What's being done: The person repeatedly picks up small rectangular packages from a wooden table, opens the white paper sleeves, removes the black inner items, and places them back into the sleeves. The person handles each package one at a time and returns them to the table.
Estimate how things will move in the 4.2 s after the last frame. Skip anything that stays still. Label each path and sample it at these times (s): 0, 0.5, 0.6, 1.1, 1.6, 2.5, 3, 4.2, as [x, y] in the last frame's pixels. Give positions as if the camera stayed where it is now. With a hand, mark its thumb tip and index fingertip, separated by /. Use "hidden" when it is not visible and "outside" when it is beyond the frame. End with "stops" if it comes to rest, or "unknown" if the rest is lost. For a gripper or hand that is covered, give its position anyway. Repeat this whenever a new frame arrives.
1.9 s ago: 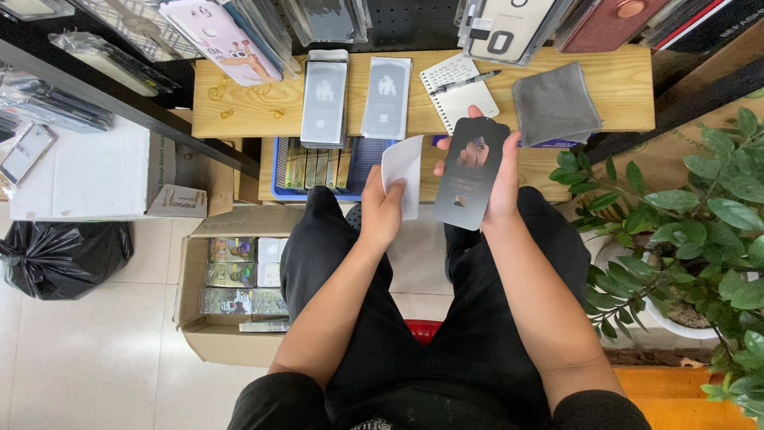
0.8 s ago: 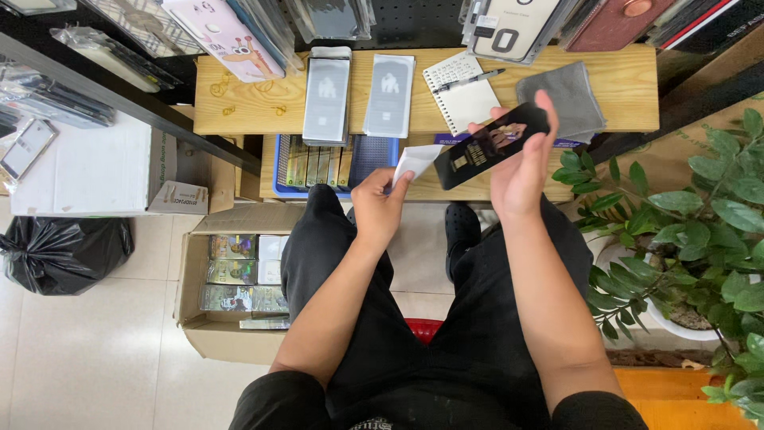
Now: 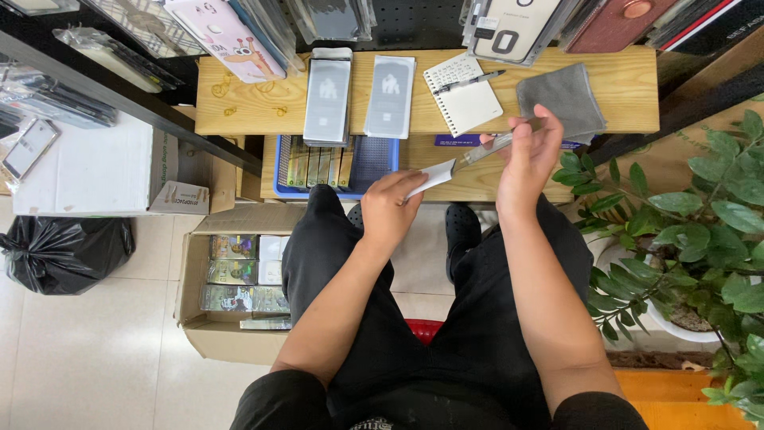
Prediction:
white paper sleeve: [430, 178] [419, 183] [419, 184] [416, 165] [422, 171] [416, 176] [402, 156] [391, 95]
left hand: [420, 185]/[428, 179] [423, 177]/[422, 177] [424, 173]/[422, 173] [400, 173]/[383, 160] [411, 174]/[401, 171] [405, 179]/[400, 164] [380, 152]/[381, 149] [343, 102]/[317, 82]
right hand: [531, 124]/[540, 111] [426, 174]/[426, 149] [426, 172]/[430, 135] [439, 172]/[449, 158] [433, 170]/[446, 166] [436, 178]/[435, 159] [416, 178]/[418, 170] [415, 180]/[411, 173]

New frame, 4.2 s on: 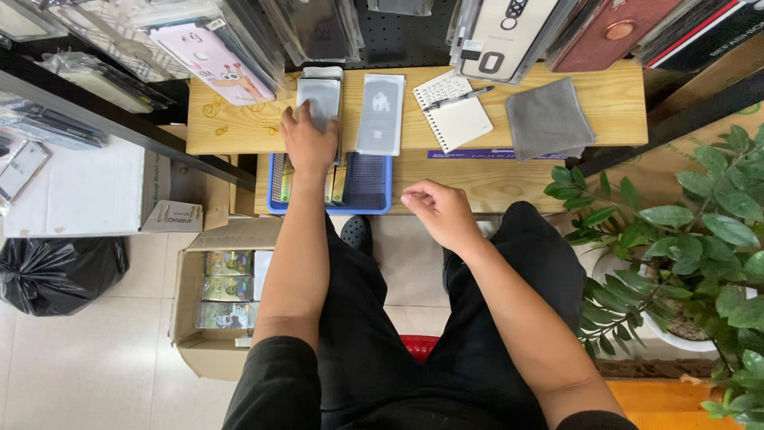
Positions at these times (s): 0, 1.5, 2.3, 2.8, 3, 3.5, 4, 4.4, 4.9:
white paper sleeve: [318, 110] [435, 178] [421, 195] [425, 206] [431, 216] [448, 234] [453, 250] [442, 255] [424, 247]
black screen protector: hidden hidden [425, 148] [429, 150] [442, 162] [474, 179] [496, 183] [502, 184] [437, 225]
left hand: [334, 121]/[307, 102] [433, 202]/[429, 191] [431, 209]/[423, 199] [401, 185]/[444, 192] [404, 190]/[454, 213] [427, 207]/[471, 243] [436, 253]/[474, 254] [436, 244]/[475, 264] [411, 195]/[471, 232]
right hand: [407, 199]/[403, 192] [441, 157]/[439, 152] [423, 183]/[427, 189] [429, 184]/[433, 185] [462, 166]/[453, 161] [484, 158]/[485, 162] [549, 138]/[494, 126] [577, 141]/[522, 117] [479, 167]/[434, 164]

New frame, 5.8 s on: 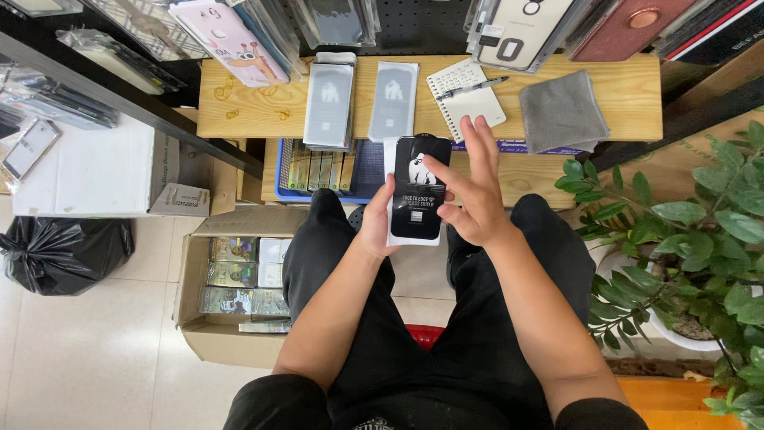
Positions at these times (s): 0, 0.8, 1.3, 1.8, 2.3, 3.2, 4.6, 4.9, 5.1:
white paper sleeve: [406, 203] [358, 177] [403, 197] [364, 179] [352, 179] [389, 187] [374, 180] [386, 192] [395, 191]
black screen protector: [419, 188] [374, 160] [418, 187] [385, 167] [364, 161] [410, 183] [393, 178] [404, 187] [415, 193]
left hand: [392, 167]/[445, 181] [338, 150]/[400, 147] [396, 169]/[436, 177] [357, 156]/[401, 155] [334, 151]/[379, 139] [373, 163]/[423, 162] [361, 148]/[415, 166] [375, 158]/[426, 157] [394, 164]/[434, 175]
right hand: [439, 210]/[425, 157] [408, 237]/[388, 217] [434, 187]/[446, 135] [381, 246]/[365, 207] [382, 253]/[365, 215] [404, 227]/[388, 183] [400, 284]/[370, 235] [402, 260]/[376, 214] [410, 234]/[389, 187]

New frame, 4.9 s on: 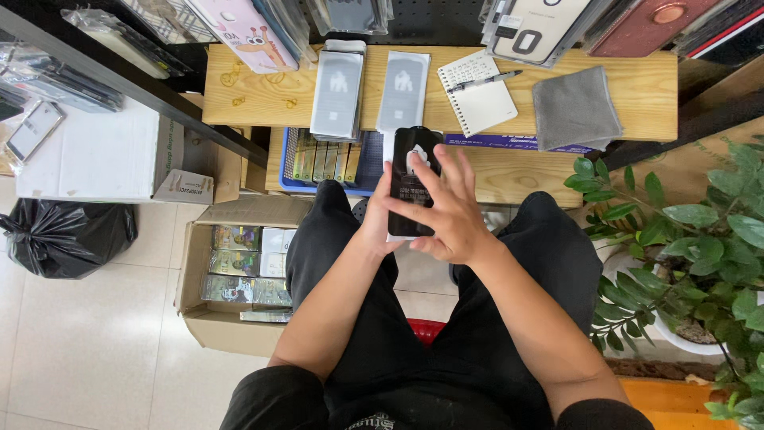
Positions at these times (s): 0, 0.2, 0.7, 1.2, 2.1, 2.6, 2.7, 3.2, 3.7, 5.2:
white paper sleeve: [395, 186] [404, 185] [415, 191] [415, 193] [398, 195] [387, 181] [383, 177] [375, 172] [369, 170] [379, 175]
black screen protector: [414, 182] [425, 188] [437, 199] [436, 198] [421, 192] [402, 173] [398, 168] [385, 158] [380, 153] [394, 158]
left hand: [385, 151]/[438, 152] [404, 158]/[444, 170] [425, 183]/[450, 181] [423, 190]/[440, 172] [397, 164]/[442, 169] [381, 154]/[423, 159] [376, 152]/[414, 153] [363, 150]/[396, 138] [357, 147]/[383, 122] [366, 141]/[397, 132]
right hand: [410, 256]/[384, 208] [419, 230]/[398, 181] [438, 211]/[428, 155] [444, 199]/[456, 136] [456, 193]/[455, 136] [435, 215]/[425, 154] [430, 221]/[417, 162] [423, 240]/[403, 185] [424, 236]/[404, 184] [408, 240]/[391, 197]

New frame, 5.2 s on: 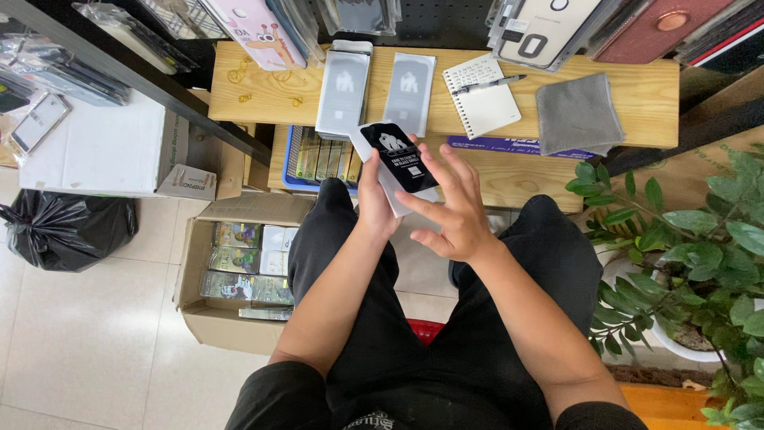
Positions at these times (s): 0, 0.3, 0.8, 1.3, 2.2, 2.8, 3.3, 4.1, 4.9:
white paper sleeve: [383, 174] [380, 175] [414, 184] [442, 200] [394, 167] [403, 171] [407, 172] stops
black screen protector: [399, 158] [399, 157] [429, 175] [448, 191] [492, 183] [487, 186] stops
left hand: [372, 140]/[403, 132] [377, 151]/[387, 137] [418, 178]/[416, 141] [465, 236]/[451, 158] [404, 166]/[393, 141] [412, 169]/[410, 148] [414, 169]/[415, 152] stops
right hand: [412, 238]/[396, 196] [424, 240]/[404, 196] [457, 226]/[420, 187] [477, 199]/[453, 153] [536, 152]/[504, 115] [527, 159]/[497, 122] [526, 160]/[496, 124] [525, 165]/[493, 127] [524, 157]/[493, 122]

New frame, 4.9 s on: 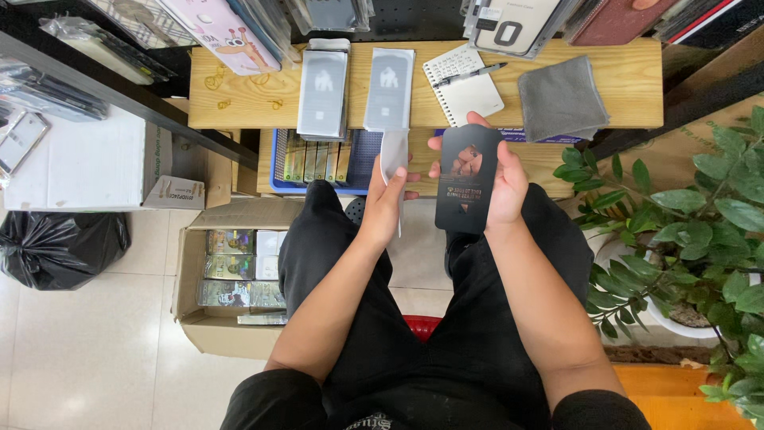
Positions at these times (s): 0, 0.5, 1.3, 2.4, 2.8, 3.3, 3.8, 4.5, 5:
white paper sleeve: [395, 171] [395, 170] [411, 201] [415, 209] [416, 209] [417, 209] [425, 217] [423, 223] [429, 248]
black screen protector: [467, 179] [465, 177] [440, 175] [447, 187] [447, 187] [447, 186] [457, 187] [509, 160] [501, 168]
left hand: [402, 168]/[401, 151] [402, 169]/[401, 151] [418, 175]/[444, 168] [422, 186]/[456, 185] unknown
right hand: [505, 147]/[472, 113] [500, 141]/[468, 112] [483, 139]/[468, 115] [487, 153]/[462, 130] [486, 151]/[463, 128] [483, 146]/[456, 125] [504, 132]/[456, 117] [571, 119]/[516, 97] [560, 122]/[503, 105]

